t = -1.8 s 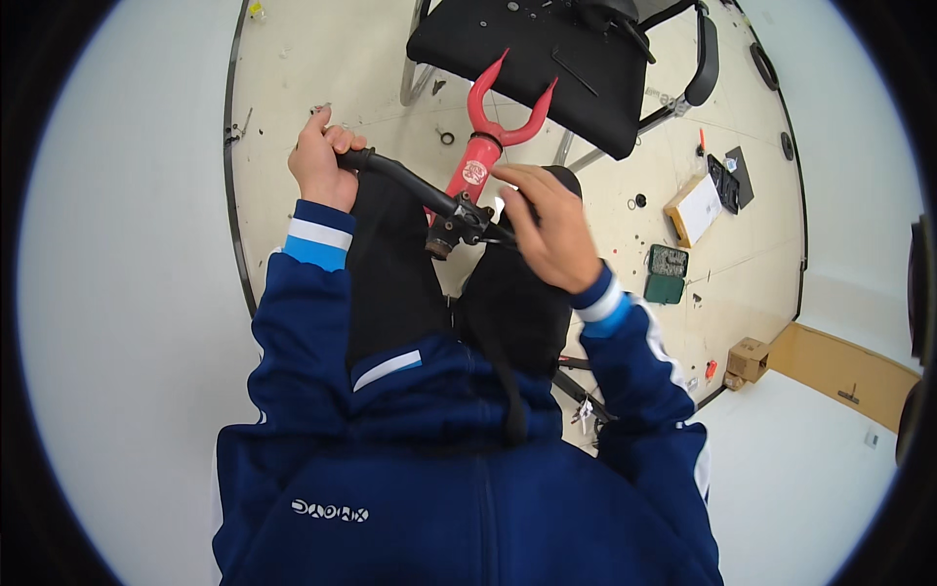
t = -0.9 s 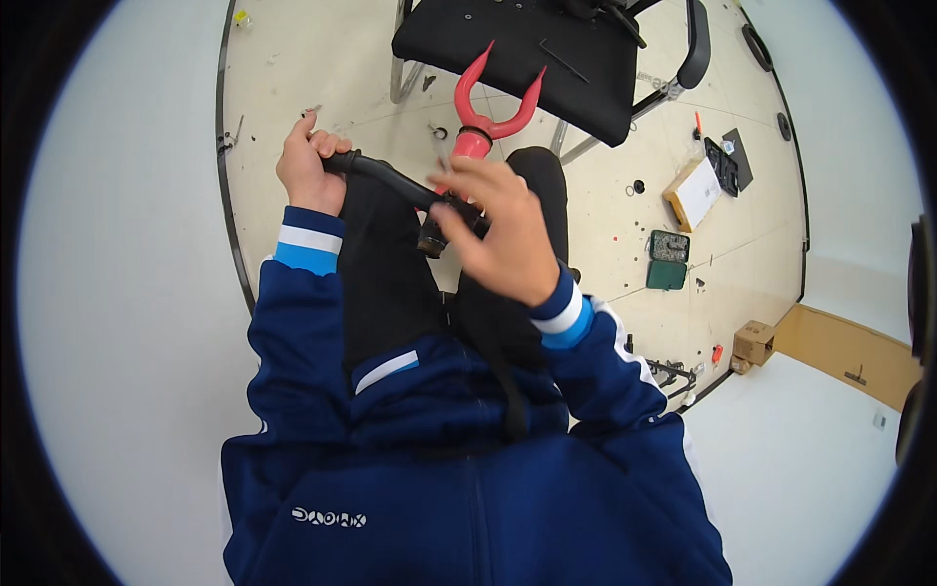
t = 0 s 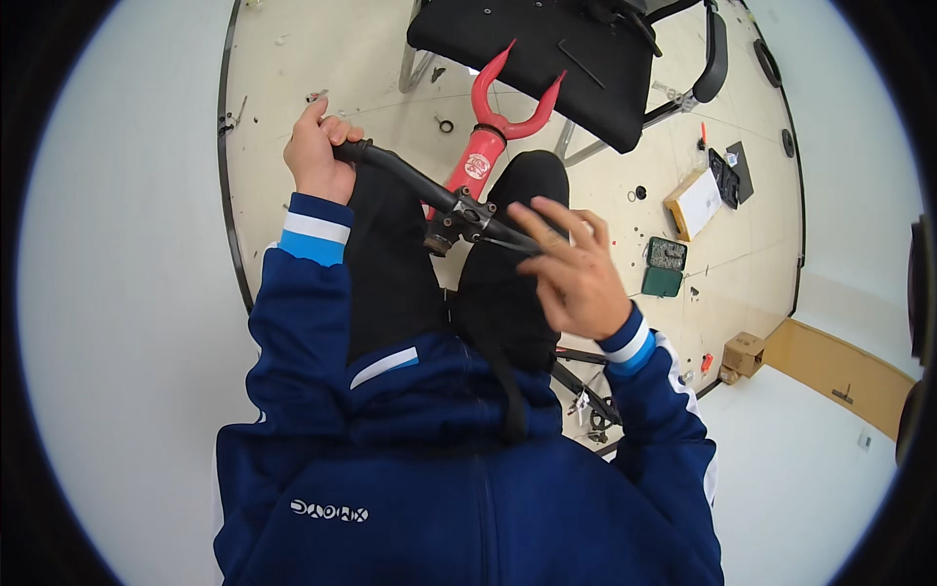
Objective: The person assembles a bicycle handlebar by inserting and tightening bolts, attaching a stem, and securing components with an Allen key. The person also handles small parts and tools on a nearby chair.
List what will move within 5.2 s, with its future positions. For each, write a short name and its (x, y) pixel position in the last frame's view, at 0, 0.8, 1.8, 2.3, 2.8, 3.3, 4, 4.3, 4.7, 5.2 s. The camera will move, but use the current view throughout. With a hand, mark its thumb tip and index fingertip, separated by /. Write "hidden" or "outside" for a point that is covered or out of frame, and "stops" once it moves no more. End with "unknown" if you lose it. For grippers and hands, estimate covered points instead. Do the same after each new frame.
long steel Allen key: (509, 245) (400, 231) (513, 237) (520, 211) (475, 180) (447, 287) (509, 254) (504, 189) (464, 173) (429, 166)
right hand: (543, 279)/(531, 265) (481, 250)/(446, 230) (550, 249)/(551, 234) (553, 200)/(550, 178) (474, 205)/(479, 158) (465, 308)/(453, 277) (509, 288)/(517, 273) (545, 224)/(541, 183) (485, 230)/(502, 234) (466, 219)/(476, 220)

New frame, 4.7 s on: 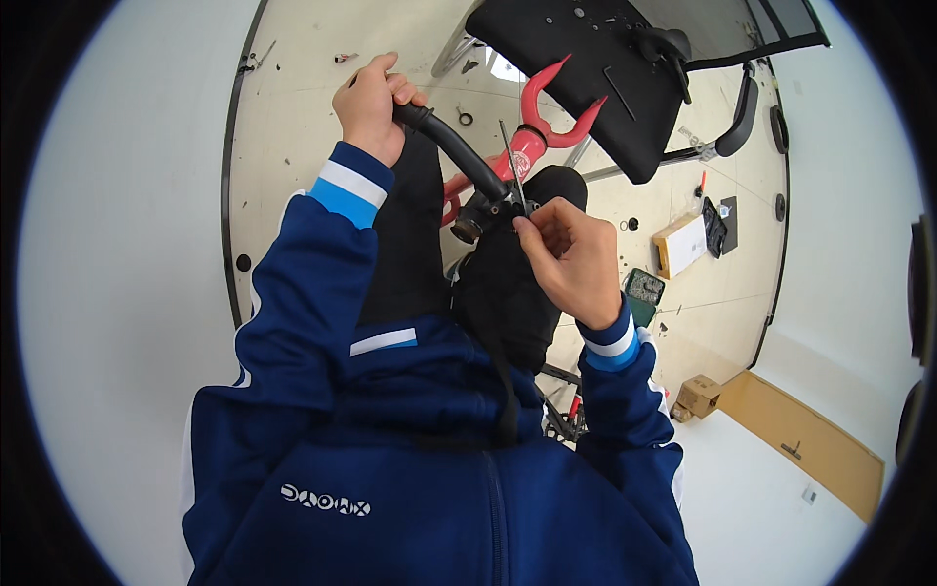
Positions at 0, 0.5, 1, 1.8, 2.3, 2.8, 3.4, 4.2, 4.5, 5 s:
red bike frame with fork and black handlebar: (507, 201) (504, 195) (505, 194) (507, 193) (499, 183) (516, 208) (516, 206) (517, 204) (514, 192) (510, 207)
long steel Allen key: (512, 166) (479, 150) (448, 168) (443, 200) (432, 207) (443, 212) (495, 258) (517, 162) hidden hidden
left hand: (395, 54)/(383, 73) (397, 54)/(385, 73) (396, 53)/(385, 72) (399, 52)/(391, 70) (400, 50)/(388, 69) (399, 51)/(390, 69) (397, 52)/(390, 70) (408, 53)/(399, 69) (410, 53)/(401, 68) (409, 76)/(375, 57)
right hand: (520, 224)/(534, 232) (504, 210)/(512, 214) (496, 210)/(509, 212) (504, 219)/(519, 215) (502, 217)/(502, 207) (388, 240)/(420, 201) (475, 318)/(470, 296) (521, 113)/(506, 106) (434, 263)/(425, 253) (566, 265)/(573, 244)

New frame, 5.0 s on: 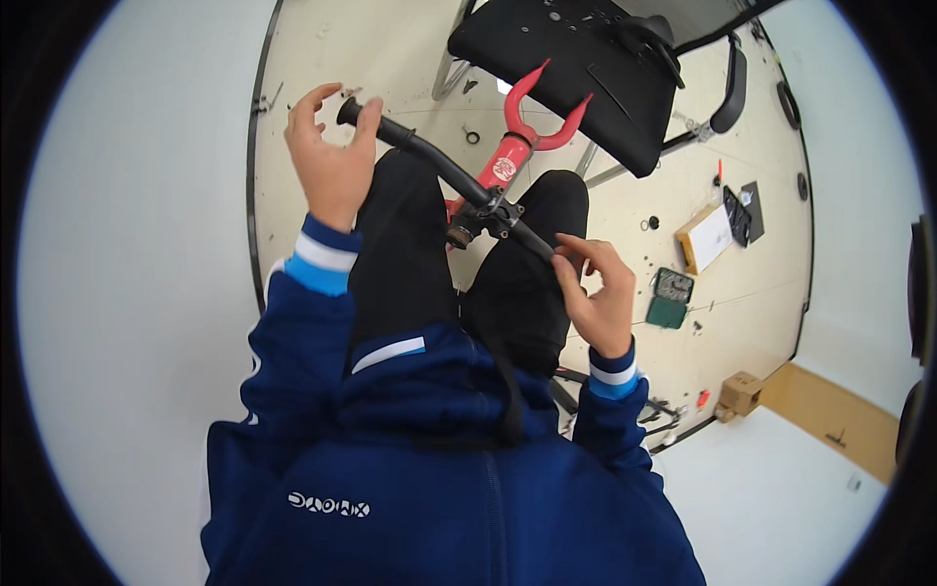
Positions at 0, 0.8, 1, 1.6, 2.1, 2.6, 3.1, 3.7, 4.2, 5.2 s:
red bike frame with fork and black handlebar: (496, 212) (497, 217) (491, 212) (495, 213) (482, 212) (482, 211) (479, 205) (491, 209) (506, 209) (506, 181)
long steel Allen key: hidden hidden hidden (444, 156) (435, 145) (522, 203) (460, 229) (450, 144) (430, 249) (493, 209)
left hand: (382, 106)/(351, 94) (459, 199)/(487, 198) (450, 218)/(435, 203) (466, 221)/(472, 199) (485, 188)/(452, 201) (476, 247)/(497, 226) (465, 241)/(454, 220) (470, 211)/(472, 191) (496, 209)/(467, 207) (486, 174)/(486, 164)
right hand: (559, 263)/(563, 241) (533, 273)/(533, 258) (530, 273)/(531, 257) (606, 274)/(610, 259) (586, 274)/(587, 260) (583, 275)/(584, 262) (586, 275)/(589, 262) (528, 259)/(527, 246) (519, 272)/(521, 258) (492, 235)/(480, 234)

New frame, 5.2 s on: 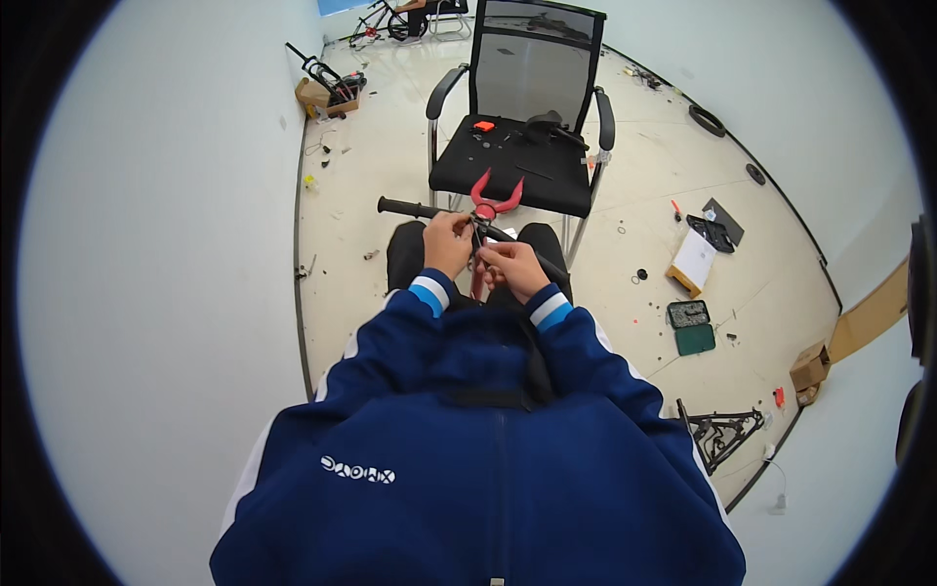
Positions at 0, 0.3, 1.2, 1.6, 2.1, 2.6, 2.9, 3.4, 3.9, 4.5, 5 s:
long steel Allen key: (479, 240) (474, 242) (475, 227) (482, 235) (492, 241) stops

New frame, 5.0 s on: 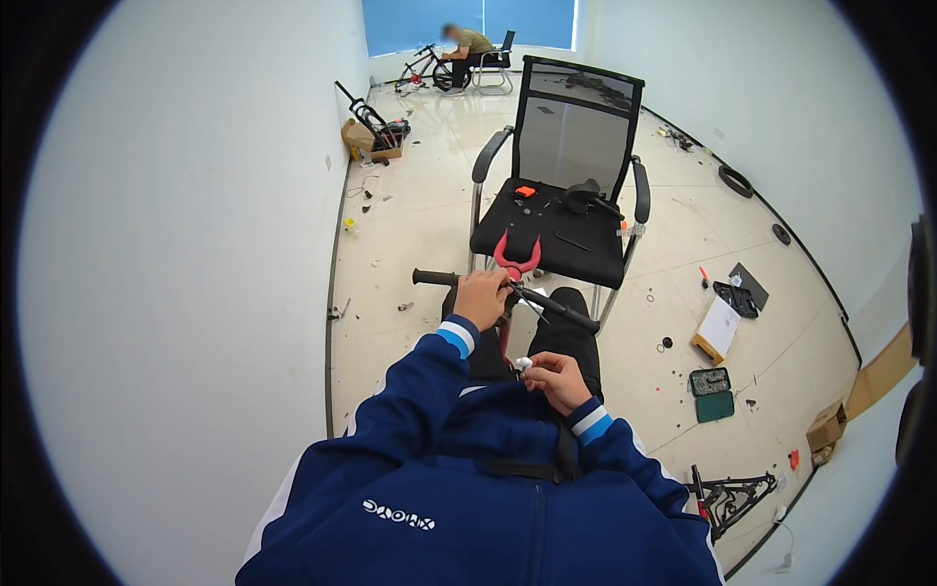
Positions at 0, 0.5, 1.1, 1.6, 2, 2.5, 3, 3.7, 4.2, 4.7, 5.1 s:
white earbud: (523, 363) (522, 363) (523, 363) (523, 362) (523, 362) (524, 362) (524, 362) (556, 354) hidden hidden hidden
right hand: (527, 373)/(524, 367) (527, 373)/(525, 367) (528, 373)/(525, 366) (528, 372)/(525, 367) (527, 372)/(524, 367) (528, 371)/(524, 365) (528, 372)/(525, 365) (566, 372)/(564, 361) unknown

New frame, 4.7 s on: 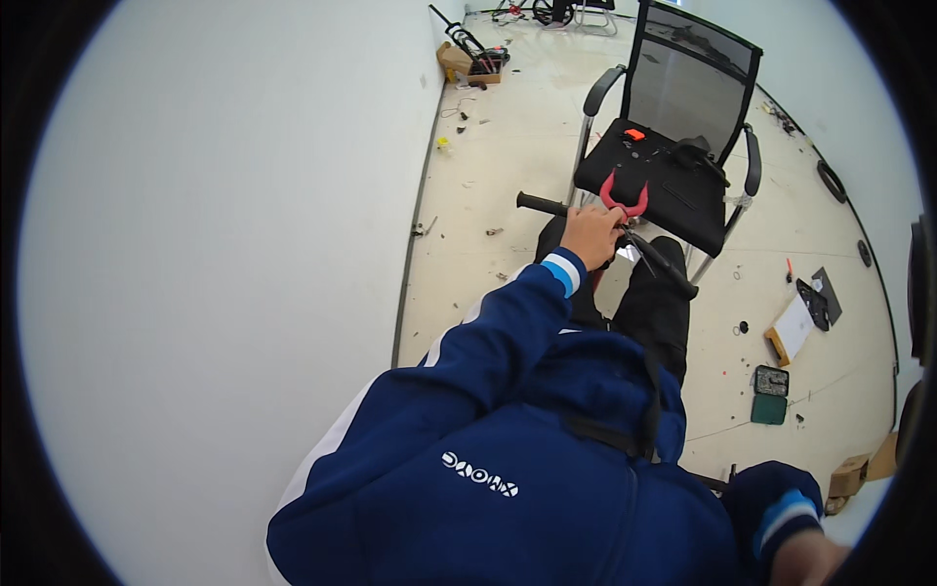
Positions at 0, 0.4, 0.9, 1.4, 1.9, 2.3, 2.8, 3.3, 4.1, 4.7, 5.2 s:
long steel Allen key: (641, 258) (632, 238) (631, 219) (619, 211) (616, 197) (625, 194) (622, 190) (620, 186) (628, 186) (621, 188) (638, 200)
left hand: (619, 231)/(617, 223) (612, 231)/(609, 223) (616, 222)/(615, 219) (620, 209)/(607, 211) (621, 182)/(614, 203) (617, 195)/(620, 189) (620, 195)/(617, 191) (622, 196)/(623, 188) (625, 200)/(625, 190) (622, 198)/(618, 191) (636, 210)/(634, 201)
right hand: (805, 557)/(836, 539) (639, 251)/(641, 244) (642, 223)/(642, 214) (621, 215)/(622, 208) (620, 216)/(620, 210) (616, 211)/(615, 213) (612, 210)/(610, 207) (608, 212)/(608, 207) (605, 214)/(604, 216) (608, 212)/(606, 206) (625, 225)/(624, 220)

